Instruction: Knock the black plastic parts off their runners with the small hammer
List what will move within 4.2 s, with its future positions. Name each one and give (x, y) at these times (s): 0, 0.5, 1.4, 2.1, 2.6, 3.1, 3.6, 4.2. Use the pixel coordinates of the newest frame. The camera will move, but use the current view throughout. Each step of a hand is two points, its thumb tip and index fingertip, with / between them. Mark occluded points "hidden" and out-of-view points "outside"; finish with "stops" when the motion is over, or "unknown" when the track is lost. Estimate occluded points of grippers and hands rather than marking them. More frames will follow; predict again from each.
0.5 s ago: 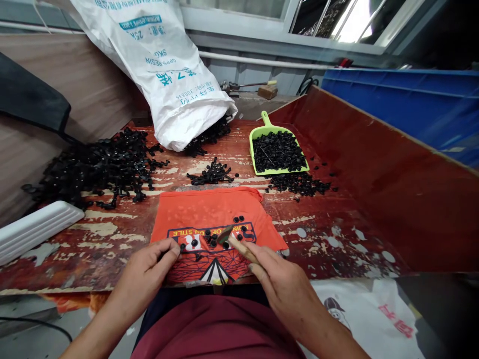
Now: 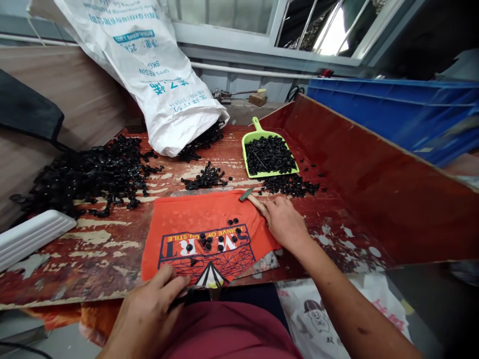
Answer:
small hammer with wooden handle: (263, 210) (282, 224) (282, 224) (282, 224) (270, 213) (257, 250) (261, 245) (253, 261)
black plastic runner with parts: hidden hidden hidden (168, 235) (122, 289) (164, 260) (171, 260) (180, 261)
left hand: (179, 291)/(188, 288) (178, 297)/(190, 287) (179, 229)/(182, 212) (179, 230)/(177, 218) (143, 260)/(140, 278) (167, 260)/(161, 277) (177, 259)/(178, 258) (189, 260)/(186, 258)
right hand: (263, 206)/(263, 207) (195, 209)/(186, 197) (226, 271)/(243, 226) (219, 306)/(208, 268) (274, 218)/(282, 221) (272, 261)/(268, 266) (271, 262)/(266, 263) (264, 274)/(258, 277)

